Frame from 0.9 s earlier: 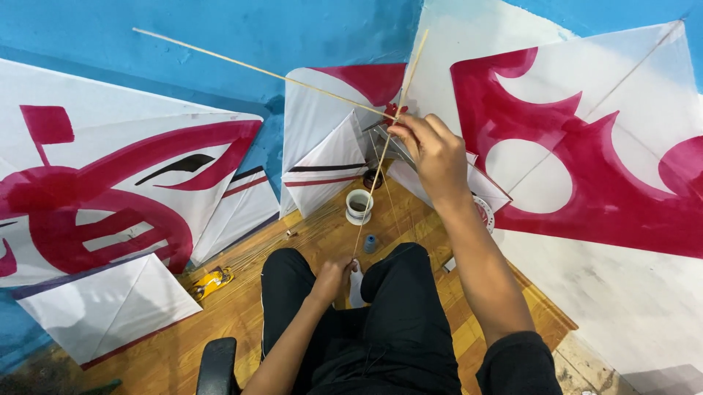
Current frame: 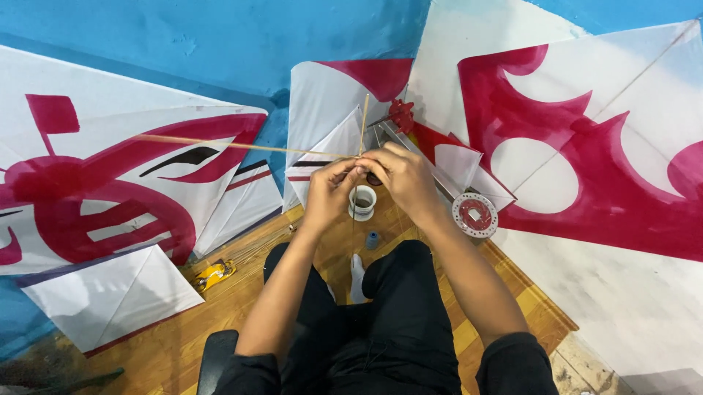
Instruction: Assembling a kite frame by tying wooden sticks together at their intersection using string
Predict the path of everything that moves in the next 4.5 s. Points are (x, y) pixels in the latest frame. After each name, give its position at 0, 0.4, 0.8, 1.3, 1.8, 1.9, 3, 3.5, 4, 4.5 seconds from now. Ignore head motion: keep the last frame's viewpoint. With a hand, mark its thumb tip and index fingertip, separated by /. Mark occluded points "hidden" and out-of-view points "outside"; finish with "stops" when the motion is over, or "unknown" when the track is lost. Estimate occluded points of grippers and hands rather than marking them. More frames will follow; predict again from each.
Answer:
crossed wooden stick kite frame: (346, 155) (340, 161) (339, 163) (337, 167) (336, 169) (336, 171) (339, 172) (311, 162) (292, 165) (169, 160)
thin string: (359, 165) (356, 166) (352, 170) (349, 176) (350, 174) (350, 175) (353, 174) (414, 167) (436, 174) (433, 178)
left hand: (364, 169)/(369, 162) (360, 172)/(359, 163) (354, 173)/(353, 160) (355, 179)/(357, 168) (356, 182)/(356, 172) (355, 182)/(357, 172) (355, 183)/(356, 174) (319, 174)/(322, 163) (297, 175)/(300, 165) (169, 159)/(165, 150)
right hand: (363, 161)/(364, 160) (368, 169)/(360, 156) (369, 177)/(359, 170) (363, 184)/(353, 181) (355, 174)/(351, 171) (353, 174)/(352, 170) (358, 172)/(358, 170) (422, 160)/(422, 156) (454, 165)/(456, 164) (478, 179)/(475, 169)

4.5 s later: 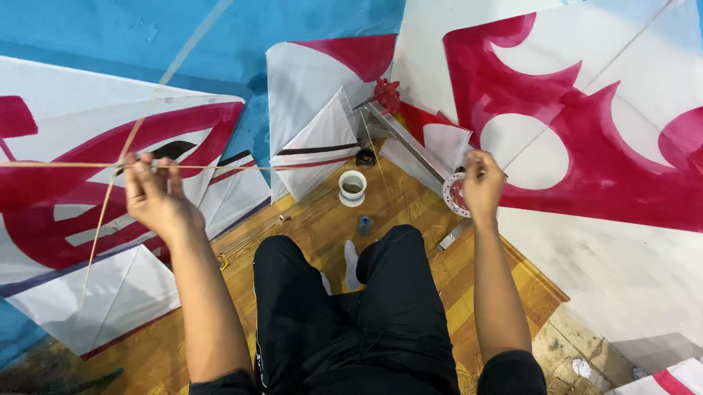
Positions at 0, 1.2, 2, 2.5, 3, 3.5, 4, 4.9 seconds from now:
crossed wooden stick kite frame: (137, 165) (175, 197) (331, 243) stops
thin string: (423, 165) (383, 187) (353, 199) (355, 205) (354, 206) (351, 208) (344, 209) (341, 202)
left hand: (136, 164)/(132, 154) (211, 193)/(214, 190) (344, 202)/(350, 187) (351, 201)/(354, 202) (350, 200)/(352, 202) (346, 200)/(348, 201) (335, 195)/(337, 197) (319, 206)/(320, 205)
right hand: (470, 163)/(466, 153) (388, 178)/(391, 173) (355, 201)/(354, 187) (359, 206)/(357, 201) (357, 207)/(356, 204) (356, 209)/(356, 207) (356, 210)/(356, 206) (369, 193)/(371, 192)

